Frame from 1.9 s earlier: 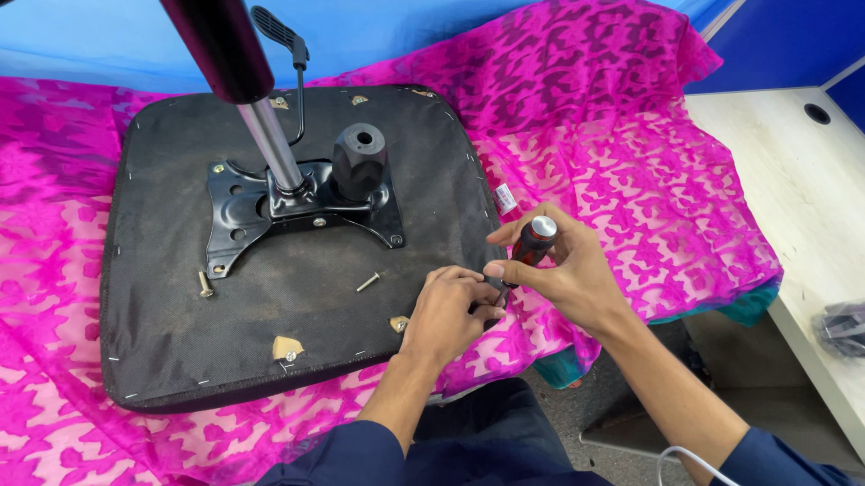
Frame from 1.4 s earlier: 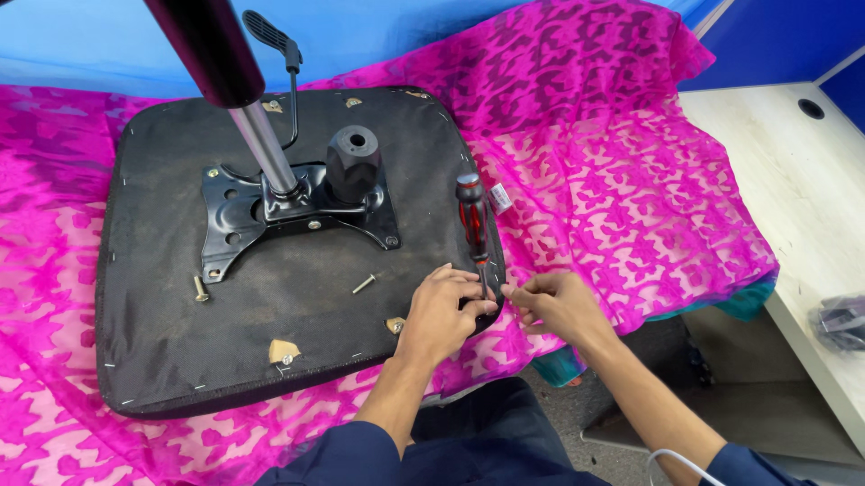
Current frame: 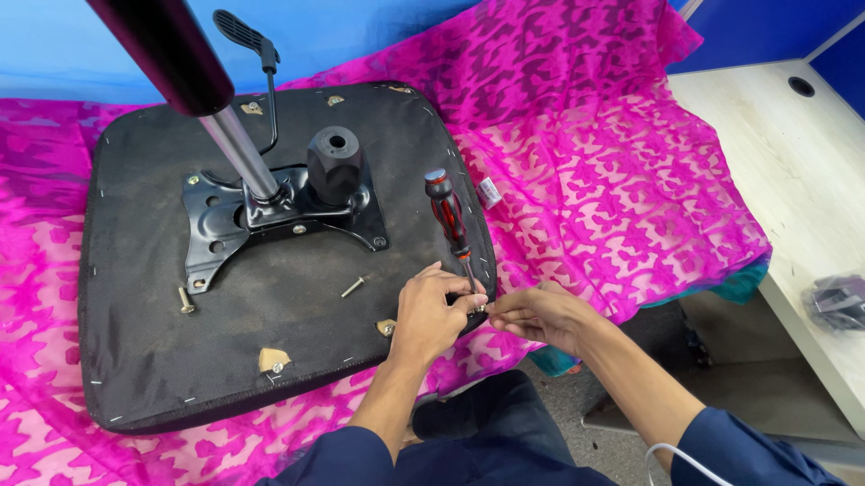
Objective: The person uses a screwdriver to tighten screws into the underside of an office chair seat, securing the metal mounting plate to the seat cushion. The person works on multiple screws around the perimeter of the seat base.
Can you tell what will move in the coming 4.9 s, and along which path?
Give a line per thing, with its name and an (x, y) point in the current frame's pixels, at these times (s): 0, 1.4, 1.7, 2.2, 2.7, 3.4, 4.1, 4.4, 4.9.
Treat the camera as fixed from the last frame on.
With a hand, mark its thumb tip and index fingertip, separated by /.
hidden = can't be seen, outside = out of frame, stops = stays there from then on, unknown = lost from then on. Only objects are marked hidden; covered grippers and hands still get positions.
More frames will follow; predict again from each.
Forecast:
red and black screwdriver: (454, 232) (448, 229) (445, 230) (435, 229) (442, 230) (438, 230) (438, 231) stops
right hand: (496, 307)/(492, 313) (484, 311)/(479, 330) (490, 313)/(476, 322) (479, 301)/(476, 325) (487, 318)/(476, 330) (486, 312)/(480, 322) (487, 296)/(487, 319) (490, 305)/(489, 320) (498, 301)/(495, 311)

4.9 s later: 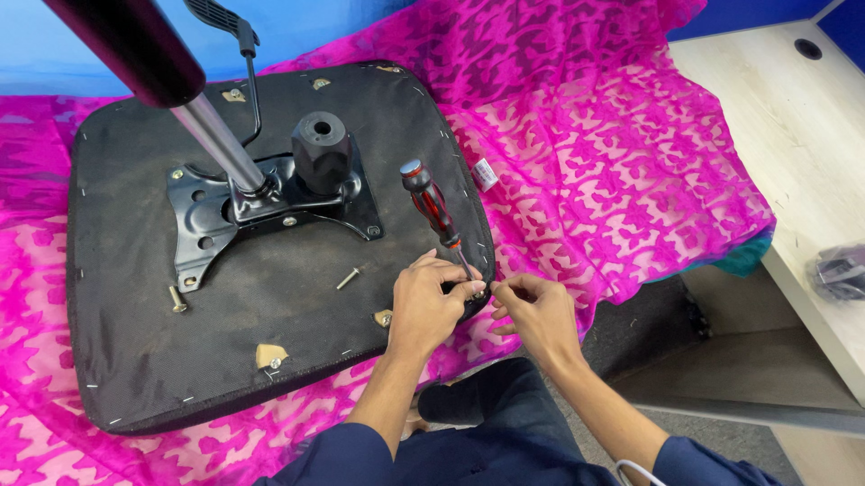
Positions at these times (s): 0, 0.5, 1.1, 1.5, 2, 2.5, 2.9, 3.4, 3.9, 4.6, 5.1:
red and black screwdriver: (439, 221) (438, 222) (447, 233) (481, 230) (500, 236) (491, 236) (487, 247) (510, 239) (497, 239) (517, 239) (499, 249)
left hand: (479, 281)/(479, 276) (480, 282)/(477, 276) (481, 291)/(479, 285) (479, 293)/(485, 284) (468, 274)/(476, 263) (497, 292)/(483, 275) (481, 290)/(481, 281) (479, 289)/(486, 279) (483, 283)/(479, 284) (492, 290)/(483, 276) (498, 289)/(490, 275)
right hand: (498, 287)/(495, 297) (493, 290)/(489, 300) (492, 296)/(490, 302) (500, 233)/(494, 172) (466, 232)/(456, 203) (459, 225)/(489, 206) (479, 255)/(461, 228) (476, 242)/(528, 225) (486, 258)/(477, 214) (483, 243)/(533, 235) (492, 272)/(487, 234)

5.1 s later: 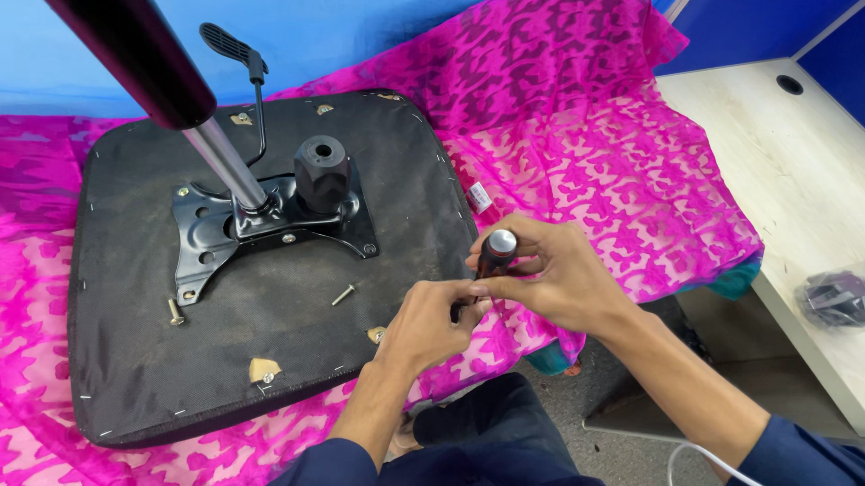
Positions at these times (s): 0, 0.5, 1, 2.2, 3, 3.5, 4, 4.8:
red and black screwdriver: (491, 267) (489, 259) (499, 265) (498, 259) (502, 257) (522, 263) (526, 272) (527, 268)
left hand: (491, 306)/(483, 293) (484, 297)/(478, 286) (482, 300)/(495, 265) (486, 297)/(486, 278) (485, 307)/(472, 283) (478, 315)/(471, 309) (446, 285)/(448, 275) (360, 277)/(358, 276)
right hand: (483, 289)/(479, 253) (475, 279)/(474, 246) (475, 277)/(492, 256) (491, 274)/(475, 223) (480, 235)/(512, 231) (517, 237)/(540, 236) (519, 259)/(538, 244) (530, 246)/(545, 231)

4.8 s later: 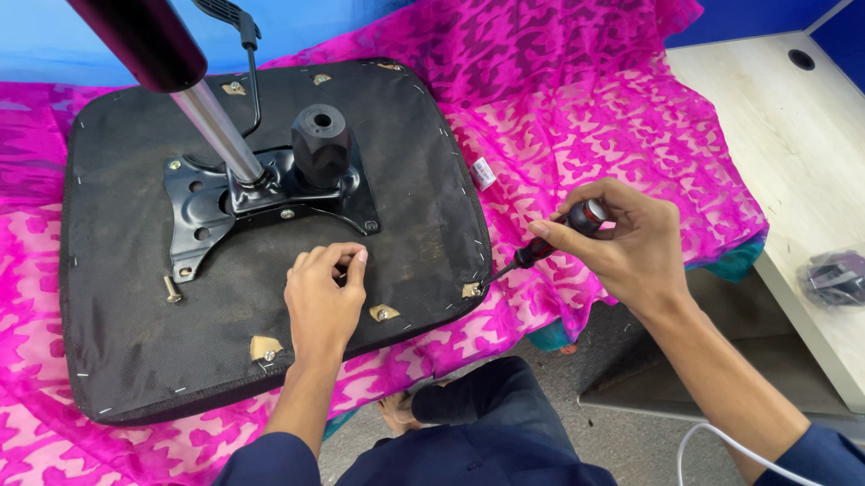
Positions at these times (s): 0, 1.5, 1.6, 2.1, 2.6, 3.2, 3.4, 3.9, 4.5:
red and black screwdriver: (538, 248) (513, 239) (527, 246) (503, 237) (518, 268) (525, 267) (508, 257) (500, 261) (510, 239)
right hand: (542, 225)/(558, 209) (535, 193)/(508, 212) (523, 196)/(539, 226) (483, 167)/(525, 221) (554, 206)/(533, 267) (490, 294)/(487, 316) (461, 261)/(495, 281) (535, 204)/(498, 242) (527, 245)/(493, 264)

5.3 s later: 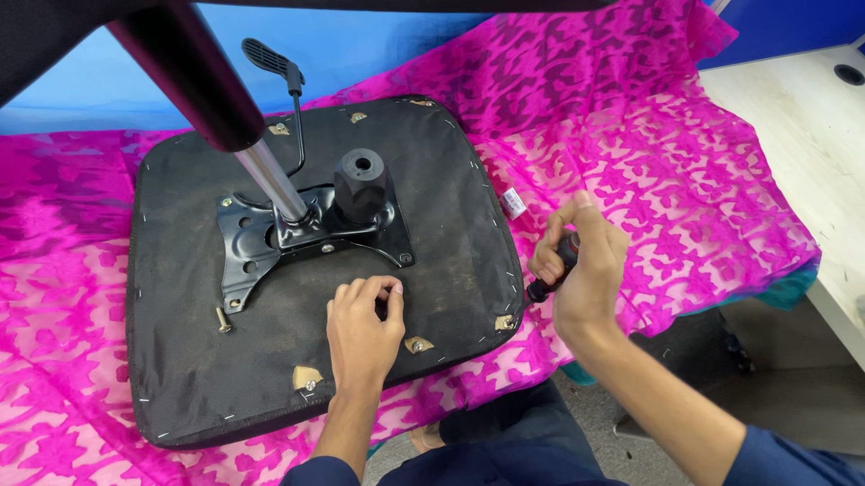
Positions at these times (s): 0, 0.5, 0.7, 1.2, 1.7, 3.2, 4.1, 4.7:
red and black screwdriver: (551, 274) (547, 286) (531, 272) (549, 275) (549, 280) (535, 268) (533, 250) (560, 276)
right hand: (586, 203)/(563, 239) (505, 286)/(540, 304) (496, 221)/(528, 258) (580, 189)/(555, 236) (521, 240)/(511, 245) (530, 200)/(524, 243) (516, 172)/(534, 202) (599, 188)/(581, 226)

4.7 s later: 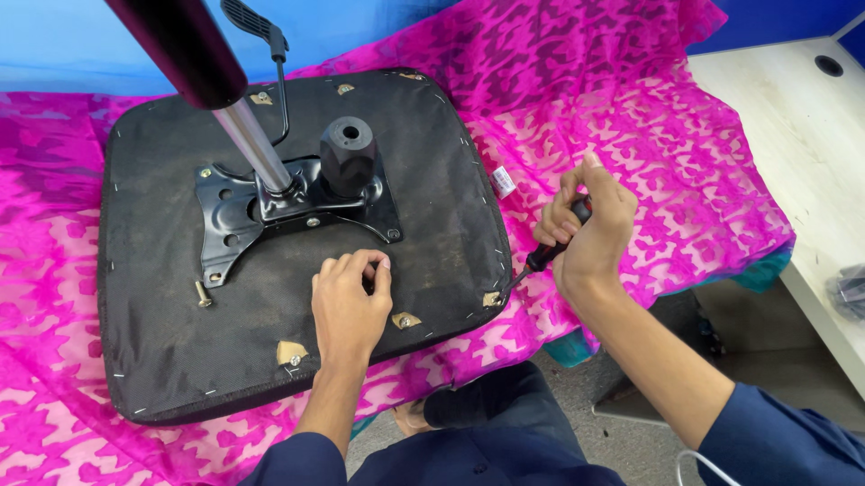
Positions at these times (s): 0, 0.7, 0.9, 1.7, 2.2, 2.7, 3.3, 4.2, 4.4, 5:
red and black screwdriver: (550, 247) (530, 243) (535, 256) (526, 250) (535, 268) (546, 259) (506, 270) (501, 276) (498, 271) (492, 178)
silver bolt: hidden hidden hidden hidden hidden hidden (372, 232) (386, 229) (386, 226) (397, 224)
left hand: (384, 265)/(384, 265) (384, 264)/(384, 265) (383, 264)/(383, 265) (384, 265)/(384, 266) (379, 259)/(379, 264) (385, 265)/(374, 257) (376, 233)/(377, 213) (389, 230)/(389, 222) (391, 230)/(391, 221) (399, 227)/(396, 223)
right hand: (592, 157)/(572, 197) (533, 222)/(473, 207) (543, 254)/(462, 254) (536, 179)/(527, 230) (579, 207)/(540, 243) (638, 190)/(611, 215) (549, 231)/(554, 223) (542, 235)/(552, 225) (540, 233)/(547, 220) (527, 131)/(530, 130)

